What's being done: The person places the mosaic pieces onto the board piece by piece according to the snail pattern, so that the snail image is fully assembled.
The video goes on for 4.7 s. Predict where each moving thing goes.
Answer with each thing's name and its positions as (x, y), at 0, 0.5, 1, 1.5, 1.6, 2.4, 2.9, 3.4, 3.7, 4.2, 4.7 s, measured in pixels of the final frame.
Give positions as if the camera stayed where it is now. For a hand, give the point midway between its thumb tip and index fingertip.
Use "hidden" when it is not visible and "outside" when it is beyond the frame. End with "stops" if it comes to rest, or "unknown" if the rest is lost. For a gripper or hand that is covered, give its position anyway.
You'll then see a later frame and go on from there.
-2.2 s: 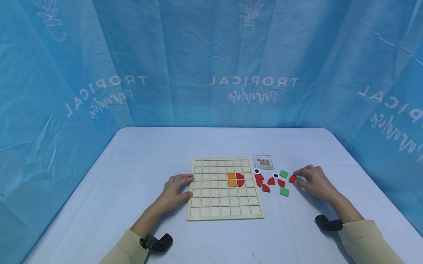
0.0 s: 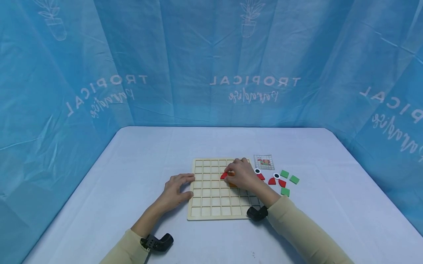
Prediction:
red quarter-circle piece: (282, 183) (282, 183) (282, 183) (282, 183) (282, 183) (282, 183) (278, 180) (249, 181) (232, 182) (225, 181) (225, 182)
right hand: (220, 176) (221, 171) (251, 170) (270, 181) (272, 182) (279, 184) (275, 183) (246, 182) (230, 183) (222, 183) (221, 183)

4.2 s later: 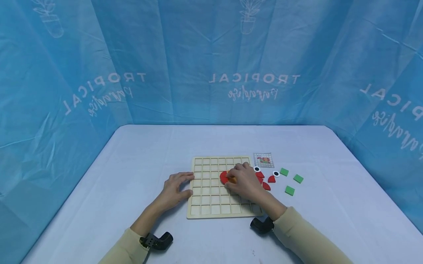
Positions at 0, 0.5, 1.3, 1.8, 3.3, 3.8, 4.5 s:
green square tile: (290, 191) (290, 191) (290, 191) hidden (283, 187) (249, 186) (233, 188)
right hand: (221, 181) (221, 182) (246, 176) (272, 183) (277, 187) (244, 186) (228, 188)

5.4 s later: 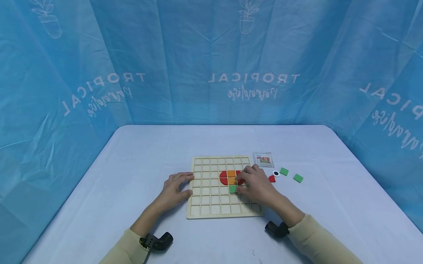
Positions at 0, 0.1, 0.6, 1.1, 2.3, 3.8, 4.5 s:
red quarter-circle piece: (272, 179) (272, 179) (272, 179) (273, 184) (263, 182) (242, 189) (242, 190)
right hand: (231, 185) (237, 182) (260, 178) (268, 185) (258, 183) (236, 189) (262, 175)

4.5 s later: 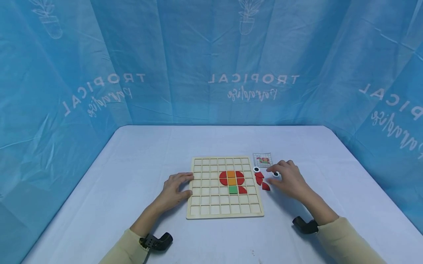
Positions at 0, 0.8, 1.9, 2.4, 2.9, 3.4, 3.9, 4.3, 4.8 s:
green square tile: (298, 178) (298, 178) (275, 178) (235, 185) (224, 189) stops
right hand: (262, 176) (290, 177) (271, 178) (231, 185) (220, 189) (219, 190) (235, 182) (255, 184) (260, 186)

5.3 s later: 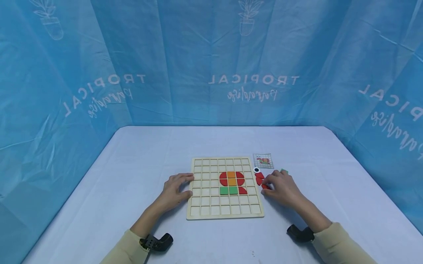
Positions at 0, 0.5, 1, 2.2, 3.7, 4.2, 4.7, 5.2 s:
red quarter-circle piece: (266, 186) (277, 188) (280, 189) (267, 190) (214, 190) stops
right hand: (258, 188) (271, 188) (279, 191) (264, 191) (212, 192) (241, 175) (272, 171) (279, 173)

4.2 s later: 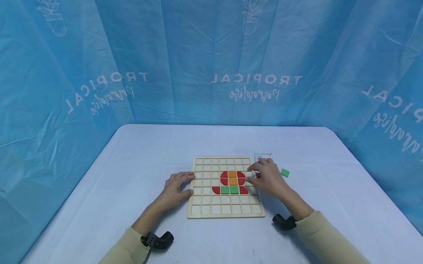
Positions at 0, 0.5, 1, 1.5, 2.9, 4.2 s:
green square tile: (285, 172) (285, 172) (285, 173) (285, 173) (216, 181) (216, 182)
right hand: (242, 175) (274, 171) (281, 173) (282, 173) (213, 180) (227, 178)

